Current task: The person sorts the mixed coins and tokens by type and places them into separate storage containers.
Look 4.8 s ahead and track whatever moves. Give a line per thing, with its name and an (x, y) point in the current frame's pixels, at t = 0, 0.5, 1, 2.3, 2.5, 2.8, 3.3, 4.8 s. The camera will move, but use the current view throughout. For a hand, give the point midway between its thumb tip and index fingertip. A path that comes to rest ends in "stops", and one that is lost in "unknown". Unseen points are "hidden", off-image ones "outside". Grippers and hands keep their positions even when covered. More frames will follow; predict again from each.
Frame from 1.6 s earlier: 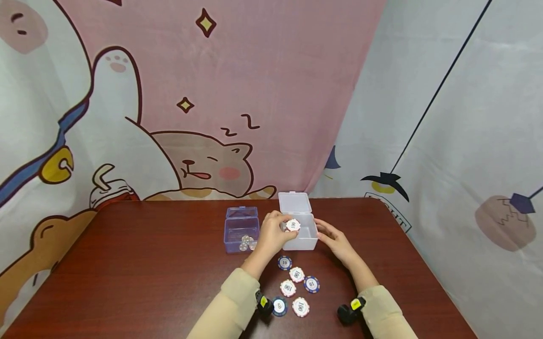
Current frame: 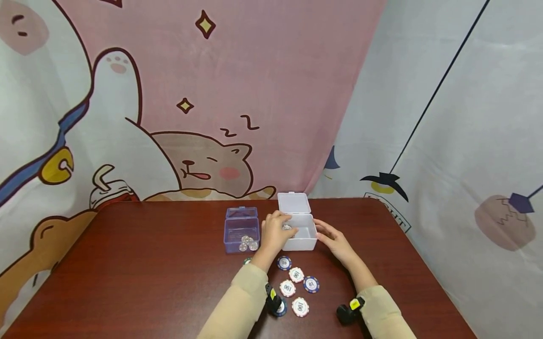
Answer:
left hand: (301, 223) (302, 224) (300, 233) (292, 259) (292, 261) (292, 262) (293, 263) (296, 266)

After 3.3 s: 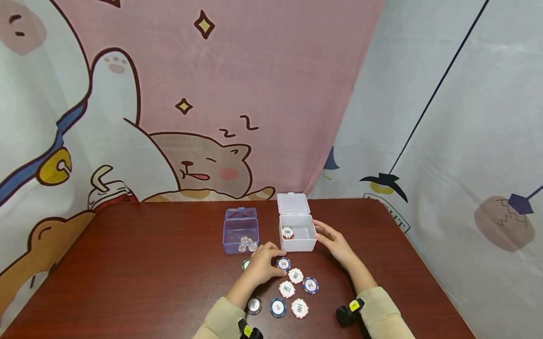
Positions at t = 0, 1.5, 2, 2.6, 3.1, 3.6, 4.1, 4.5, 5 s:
blue poker chip: (283, 264) (285, 264) (289, 257) (291, 239) (290, 228) (291, 225) (289, 226) (288, 230) (287, 235)
left hand: (292, 264) (295, 267) (299, 259) (300, 239) (299, 229) (300, 226) (298, 227) (298, 225) (300, 230)

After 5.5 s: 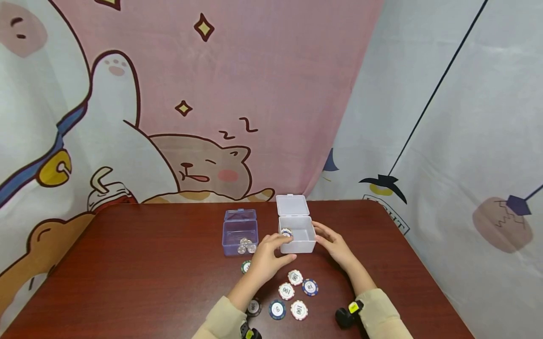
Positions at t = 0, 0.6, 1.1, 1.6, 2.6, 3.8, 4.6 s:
white poker chip: (299, 310) (299, 310) (299, 310) (299, 310) (299, 311) (299, 290) (299, 257)
left hand: (301, 248) (305, 271) (305, 292) (308, 306) (308, 317) (310, 292) (308, 260)

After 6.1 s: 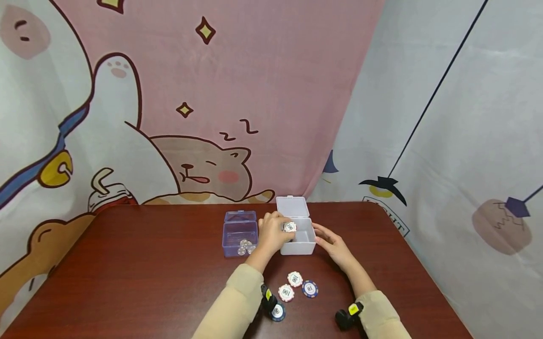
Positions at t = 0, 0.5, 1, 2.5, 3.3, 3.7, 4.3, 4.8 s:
left hand: (299, 229) (298, 230) (298, 227) (307, 258) (304, 273) (304, 278) stops

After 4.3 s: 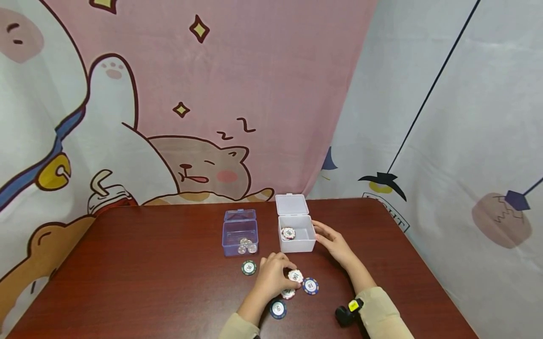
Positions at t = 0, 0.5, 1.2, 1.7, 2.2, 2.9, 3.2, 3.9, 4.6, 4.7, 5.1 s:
white poker chip: (295, 276) (296, 276) (299, 270) (298, 258) (292, 241) (290, 229) (290, 226) (291, 226) (290, 236) stops
left hand: (305, 279) (306, 279) (308, 273) (307, 259) (302, 241) (299, 230) (299, 227) (300, 228) (299, 227) (299, 228) (305, 236)

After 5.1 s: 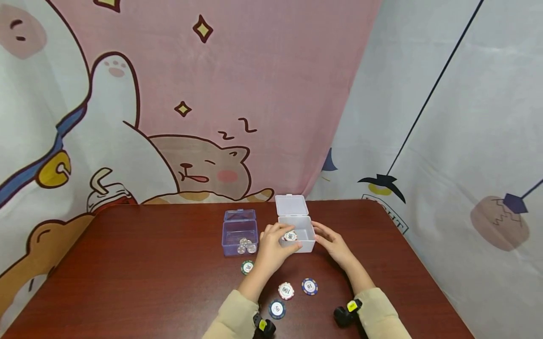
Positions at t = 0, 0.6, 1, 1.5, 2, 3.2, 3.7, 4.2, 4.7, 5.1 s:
blue poker chip: (310, 286) (310, 286) (310, 286) (310, 286) (309, 287) (309, 286) (307, 273) (303, 256) (297, 240) (295, 229)
left hand: (305, 236) (312, 257) (316, 268) (317, 281) (318, 287) (318, 289) (316, 276) (312, 258) (306, 242) (303, 231)

